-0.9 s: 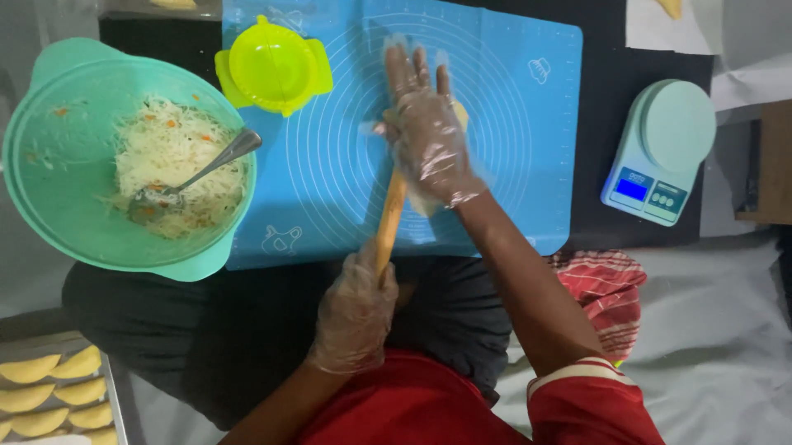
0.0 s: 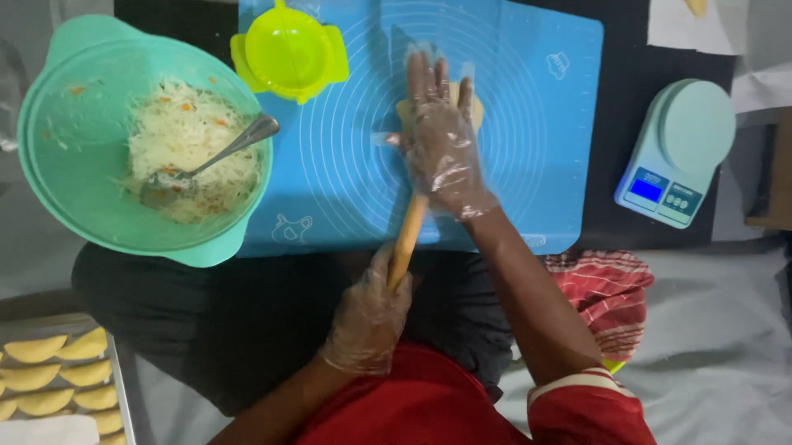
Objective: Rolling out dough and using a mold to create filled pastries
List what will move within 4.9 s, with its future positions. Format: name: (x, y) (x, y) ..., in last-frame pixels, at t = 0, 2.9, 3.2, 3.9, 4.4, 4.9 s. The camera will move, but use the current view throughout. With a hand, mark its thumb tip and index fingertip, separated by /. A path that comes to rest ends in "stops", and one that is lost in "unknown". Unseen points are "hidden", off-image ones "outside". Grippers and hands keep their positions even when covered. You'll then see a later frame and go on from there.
wooden rolling pin: (415, 213) (450, 213) (417, 220) (518, 172) (533, 131) (551, 107)
flat sheet of pale dough: (443, 138) (457, 144) (458, 148) (474, 157) (475, 143) (497, 153)
left hand: (408, 279)/(395, 244) (491, 174)/(495, 113) (436, 190)/(422, 129) (516, 134)/(512, 68) (513, 108)/(530, 45) (449, 83)/(419, 17)
right hand: (391, 131)/(424, 48) (460, 268)/(450, 220) (457, 283)/(458, 250) (504, 171)/(504, 124) (507, 99)/(530, 47) (553, 117)/(562, 91)

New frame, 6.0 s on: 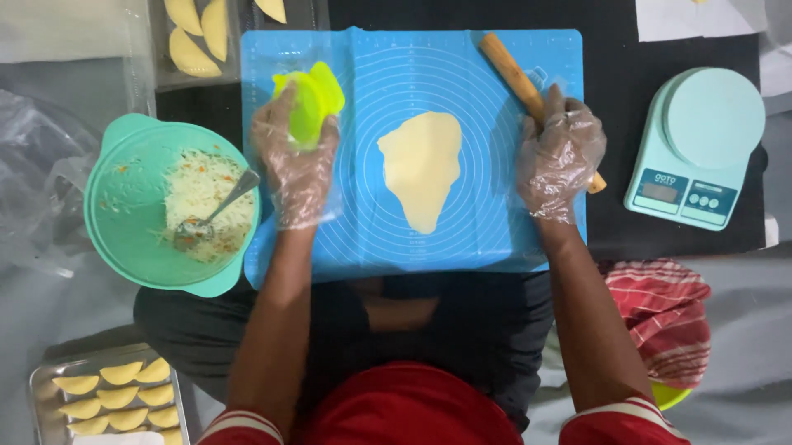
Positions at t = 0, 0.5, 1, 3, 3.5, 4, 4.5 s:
wooden rolling pin: (542, 112) (519, 122) stops
lime green pastry mold: (306, 104) (421, 163) (425, 153) (524, 243) (495, 225) (499, 207) (499, 207)
left hand: (331, 120)/(290, 86) (382, 158)/(386, 129) (380, 159)/(384, 160) (529, 280)/(539, 272) (467, 228)/(460, 194) (421, 191)/(419, 180) (392, 180)/(390, 155)
right hand: (530, 118)/(558, 87) (436, 163)/(442, 140) (443, 145)/(444, 129) (538, 264)/(524, 229) (518, 228)/(523, 224) (540, 188)/(553, 172) (515, 232)/(540, 184)

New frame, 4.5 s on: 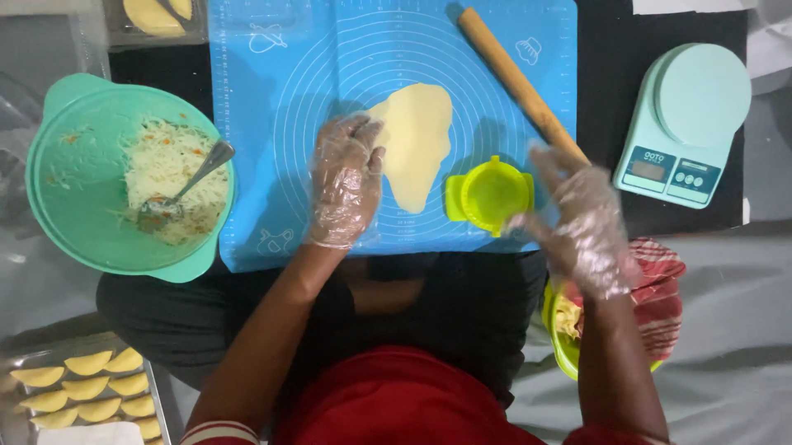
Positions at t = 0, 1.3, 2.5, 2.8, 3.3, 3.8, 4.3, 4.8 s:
flat sheet of pale dough: (413, 141) (387, 126) (391, 126) (386, 132) (400, 149) (393, 146) (405, 187) (549, 315)
left hand: (380, 156)/(379, 128) (349, 80)/(340, 76) (402, 95)/(394, 93) (390, 91)/(388, 94) (401, 101)/(400, 98) (399, 106)/(397, 95) (386, 152)/(387, 144) (483, 249)/(494, 240)
right hand: (509, 210)/(536, 160) (435, 86)/(438, 94) (440, 89)/(432, 88) (425, 108)/(421, 108) (421, 130)/(416, 110) (424, 127)/(431, 119) (445, 152)/(445, 149) (557, 243)/(555, 234)

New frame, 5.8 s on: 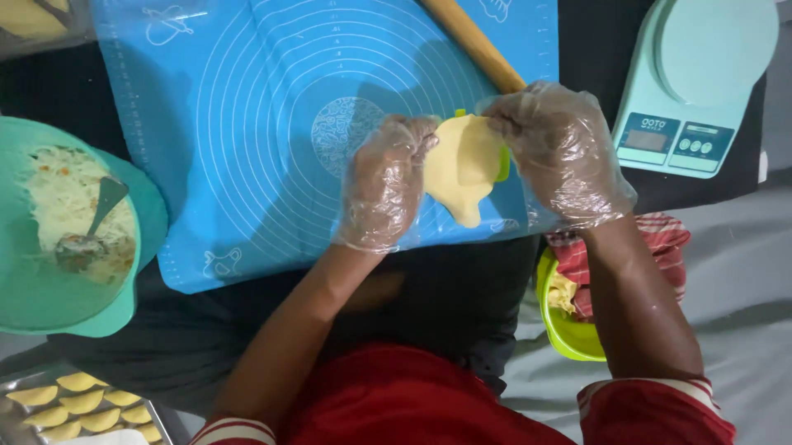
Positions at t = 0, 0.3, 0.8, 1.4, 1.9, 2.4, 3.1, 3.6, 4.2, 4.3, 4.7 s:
flat sheet of pale dough: (462, 163) (464, 156) (482, 175) (465, 155) (465, 152) (470, 155) (473, 165) (472, 166) (469, 168) (470, 166) (465, 171)
left hand: (425, 143)/(424, 151) (431, 130)/(427, 121) (454, 159)/(456, 144) (431, 124)/(442, 121) (434, 114)/(439, 104) (454, 127)/(462, 83) (462, 129)/(493, 111) (502, 100)/(491, 95) (496, 87)/(498, 91) (496, 85)/(496, 84) (508, 129)/(506, 131)
right hand: (486, 121)/(485, 122) (491, 109)/(492, 114) (524, 154)/(520, 143) (497, 104)/(495, 103) (496, 98)/(493, 100) (498, 105)/(496, 108) (516, 163)/(519, 151) (514, 159)/(513, 159) (517, 159)/(511, 167) (518, 159)/(512, 167) (498, 158)/(512, 148)

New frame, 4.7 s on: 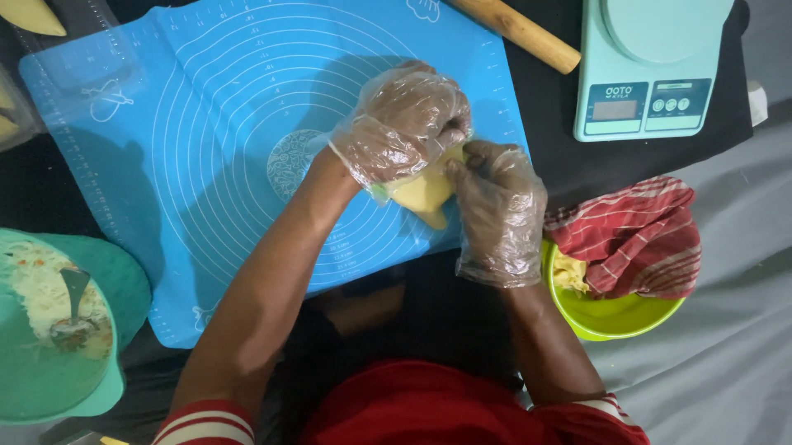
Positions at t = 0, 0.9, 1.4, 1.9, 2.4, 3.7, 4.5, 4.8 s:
flat sheet of pale dough: (424, 182) (430, 175) (433, 173) (426, 162) (423, 162) (397, 161) stops
lime green pastry mold: (422, 169) (424, 167) (430, 168) (429, 161) (418, 164) (383, 173) stops
left hand: (459, 131)/(457, 134) (456, 118)/(459, 128) (456, 120)/(454, 119) (436, 141)/(441, 72) (413, 217)/(388, 110) (367, 162)/(361, 166) (356, 151)/(371, 146) (369, 159)/(374, 158)
right hand: (454, 163)/(468, 149) (473, 149)/(474, 154) (492, 164)/(499, 129) (438, 221)/(496, 131) (417, 234)/(471, 137) (378, 191)/(383, 194) (362, 198)/(362, 206) (374, 192)/(377, 192)

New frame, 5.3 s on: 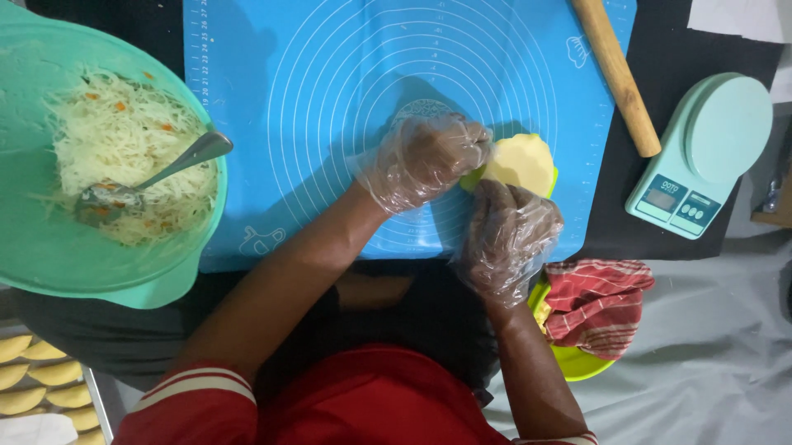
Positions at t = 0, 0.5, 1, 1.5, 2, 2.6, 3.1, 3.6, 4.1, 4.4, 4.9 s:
flat sheet of pale dough: (519, 167) (516, 168) (514, 168) (517, 171) (507, 174) (506, 178) (513, 182) (511, 182) (506, 184) (509, 190) (501, 206)
lime green pastry mold: (512, 173) (509, 173) (508, 172) (509, 173) (501, 172) (504, 178) (508, 183) (510, 179) (507, 186) (508, 190) (501, 208)
left hand: (492, 141)/(470, 150) (442, 128)/(475, 128) (442, 113)/(467, 114) (420, 115)/(469, 116) (416, 115)/(467, 121) (404, 126)/(471, 122) (458, 138)/(477, 134) (479, 190)/(509, 139) (475, 182)/(496, 126) (463, 216)/(501, 146) (460, 239)/(484, 171)
right hand: (480, 185)/(485, 185) (482, 190)/(468, 175) (455, 209)/(468, 199) (452, 215)/(483, 167) (472, 207)/(507, 161) (433, 234)/(459, 180) (475, 198)/(515, 166) (524, 198)/(561, 155) (575, 221)/(601, 196) (540, 217)/(551, 193) (551, 223)/(550, 208)

